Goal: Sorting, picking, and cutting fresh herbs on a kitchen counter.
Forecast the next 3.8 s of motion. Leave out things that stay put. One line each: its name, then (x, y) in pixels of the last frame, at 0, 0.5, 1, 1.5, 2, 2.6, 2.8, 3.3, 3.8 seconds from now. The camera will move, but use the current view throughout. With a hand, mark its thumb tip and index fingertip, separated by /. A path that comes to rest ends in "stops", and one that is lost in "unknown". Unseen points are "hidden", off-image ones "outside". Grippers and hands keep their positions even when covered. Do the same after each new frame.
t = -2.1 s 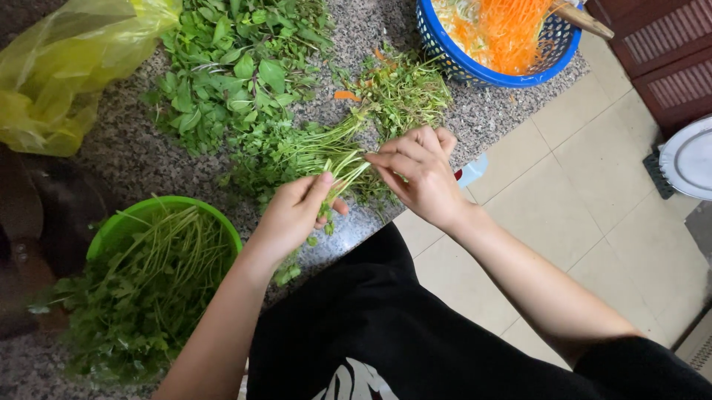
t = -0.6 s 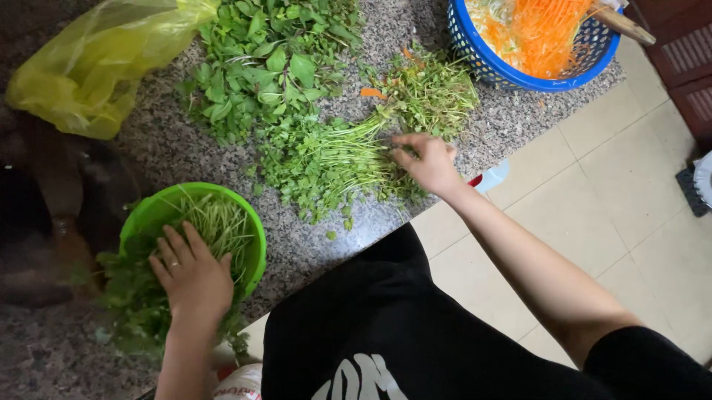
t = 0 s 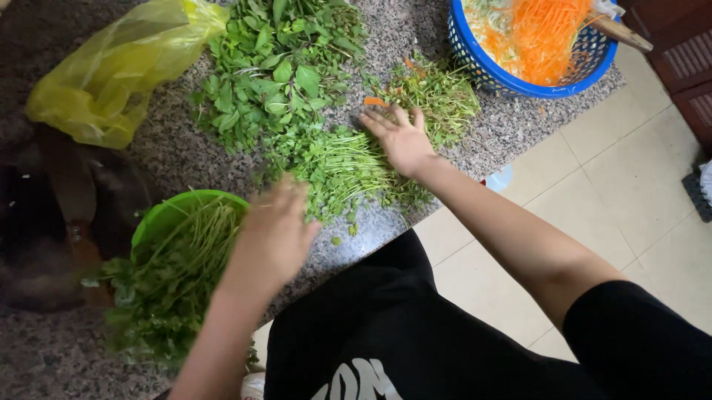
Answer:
long-stemmed cilantro bunch: (328, 144) (328, 144) (308, 143) (315, 133) (393, 22) (347, 95) (356, 74) (350, 80) (336, 87)
left hand: (316, 220)/(303, 183) (375, 188)/(376, 174) (369, 187)/(377, 168) (358, 185)/(366, 163) (362, 196)/(361, 161) (427, 140)/(417, 114) (406, 143)/(411, 125) (408, 157)/(410, 172) (398, 170)/(404, 165)
right hand: (387, 138)/(362, 116) (383, 148)/(380, 138) (365, 156)/(364, 147) (369, 146)/(379, 152) (450, 92)/(452, 92) (409, 165)/(403, 176) (407, 189)/(399, 167) (403, 136)/(405, 134) (395, 149)/(398, 145)

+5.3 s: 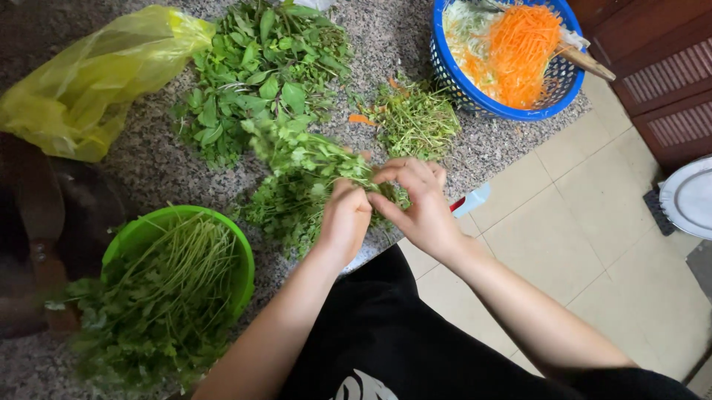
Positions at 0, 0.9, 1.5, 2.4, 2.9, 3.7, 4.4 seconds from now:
long-stemmed cilantro bunch: (317, 159) (315, 159) (313, 160) (295, 159) (312, 160) (362, 201) (322, 225)
left hand: (363, 210)/(358, 193) (375, 179)/(371, 177) (370, 186)/(355, 180) (331, 164)/(331, 157) (365, 178)/(353, 151) (387, 214)/(376, 162) (325, 193)/(336, 194)
right hand: (367, 199)/(373, 183) (379, 177)/(378, 169) (373, 182)/(373, 168) (425, 140)/(422, 136) (356, 192)/(366, 150) (405, 194)/(394, 187) (406, 127)/(403, 100)

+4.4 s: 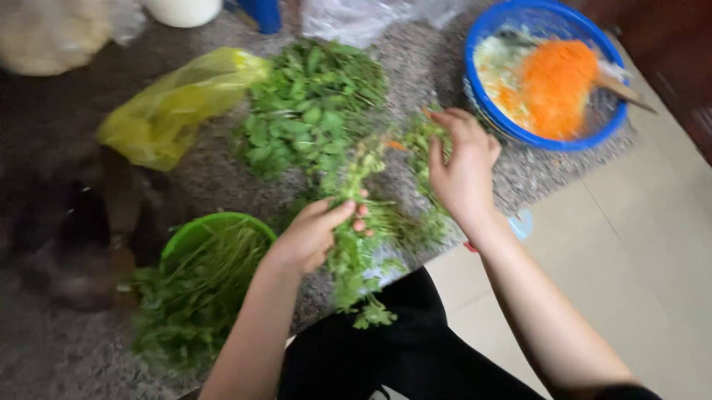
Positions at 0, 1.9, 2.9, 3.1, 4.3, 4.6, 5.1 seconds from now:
long-stemmed cilantro bunch: (350, 228) (367, 221) (410, 221) (398, 219) (388, 216) stops
wooden-handled knife: (122, 220) (379, 80) (471, 196) (469, 193) (495, 154) (482, 175) (502, 167)
left hand: (355, 199)/(365, 201) (375, 179)/(385, 187) (461, 192)/(455, 206) (457, 184)/(446, 191) (428, 197)/(421, 173) (432, 199)/(432, 183) (421, 210)/(424, 179)
right hand: (433, 141)/(431, 117) (384, 165)/(387, 117) (496, 207)/(471, 195) (486, 197)/(474, 203) (482, 169)/(477, 172) (485, 176)/(468, 169) (491, 175)/(479, 177)

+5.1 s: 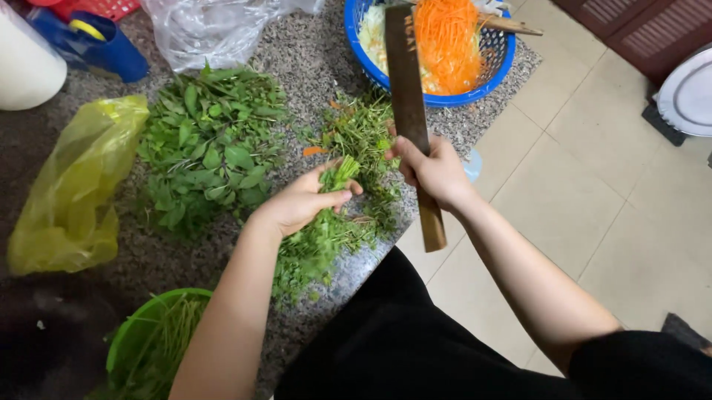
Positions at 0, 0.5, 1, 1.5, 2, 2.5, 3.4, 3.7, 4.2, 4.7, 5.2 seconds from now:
long-stemmed cilantro bunch: (323, 217) (338, 219) (346, 211) (346, 209) (346, 208) (227, 287) (195, 348) hidden hidden hidden hidden
short leafy cilantro bunch: (262, 238) (262, 238) (262, 238) (262, 238) (262, 238) (262, 238) (262, 238) (262, 238) (308, 224) (315, 221) (327, 209)
wooden-handled knife: (413, 128) (376, 152) (388, 148) (386, 148) (386, 144) (371, 151) (395, 141) (409, 145) (411, 163) (407, 175) (410, 179)
left hand: (349, 199)/(345, 165) (357, 213)/(326, 151) (358, 211)/(328, 148) (355, 210)/(328, 148) (355, 190)/(339, 152) (242, 240)/(242, 224) (247, 334)/(166, 316) (234, 293)/(180, 273) (321, 246)/(306, 194) (322, 222)/(314, 221) (311, 220)/(323, 200)
right hand: (400, 142)/(391, 147) (351, 190)/(360, 165) (357, 180)/(365, 165) (360, 174)/(372, 166) (363, 174)/(369, 167) (349, 185)/(359, 178) (382, 169)/(379, 159) (394, 166)/(390, 161) (394, 181)/(394, 189) (395, 189)/(398, 195) (411, 196)/(406, 182)

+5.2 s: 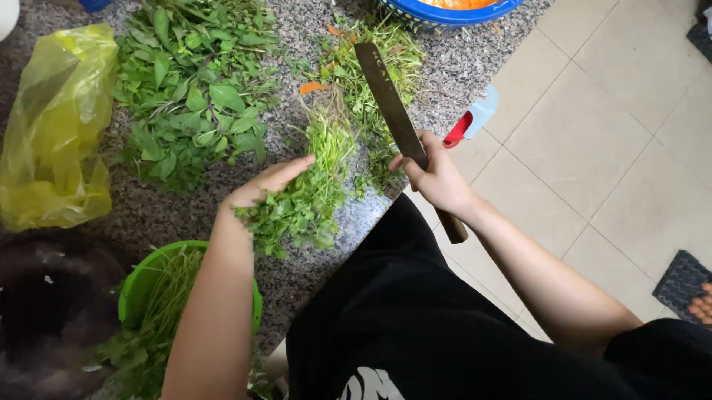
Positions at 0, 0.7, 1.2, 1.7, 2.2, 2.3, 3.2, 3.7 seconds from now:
short leafy cilantro bunch: (309, 183) (309, 183) (314, 190) (288, 219) (267, 225) (267, 226) (304, 234) (322, 224)
wooden-handled knife: (407, 142) (356, 160) (347, 165) (352, 159) (339, 169) (338, 169) (321, 206) (321, 206)
left hand: (298, 189)/(312, 165) (326, 173)/(314, 178) (321, 171)/(322, 180) (311, 190)/(294, 196) (266, 182)/(286, 186) (270, 177)/(292, 181) (329, 206)/(328, 205) (333, 219)/(349, 190)
right hand: (407, 162)/(402, 145) (372, 176)/(371, 169) (367, 179)/(363, 175) (363, 176)/(362, 169) (350, 192)/(345, 159) (348, 198)/(343, 163) (324, 174)/(329, 144) (320, 168)/(330, 155)

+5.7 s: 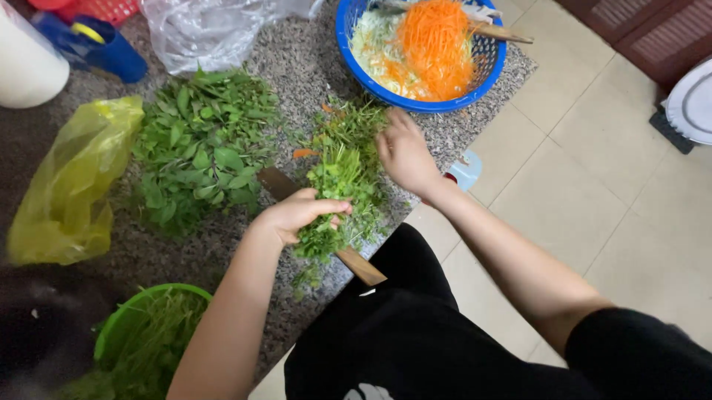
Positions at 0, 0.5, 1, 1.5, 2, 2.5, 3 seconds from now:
short leafy cilantro bunch: (334, 202) (337, 204) (347, 224) (323, 293) (287, 330) (278, 371) (271, 377)
left hand: (348, 211)/(339, 209) (355, 222)/(355, 213) (364, 251)/(341, 221) (342, 289)/(328, 282) (311, 327)/(291, 317) (306, 357)/(278, 343) (301, 373)/(277, 343)
right hand: (376, 149)/(380, 149) (357, 184)/(356, 161) (362, 216)/(351, 189) (336, 174)/(331, 164) (317, 221)/(305, 215) (270, 254)/(267, 251) (304, 223)/(288, 215)

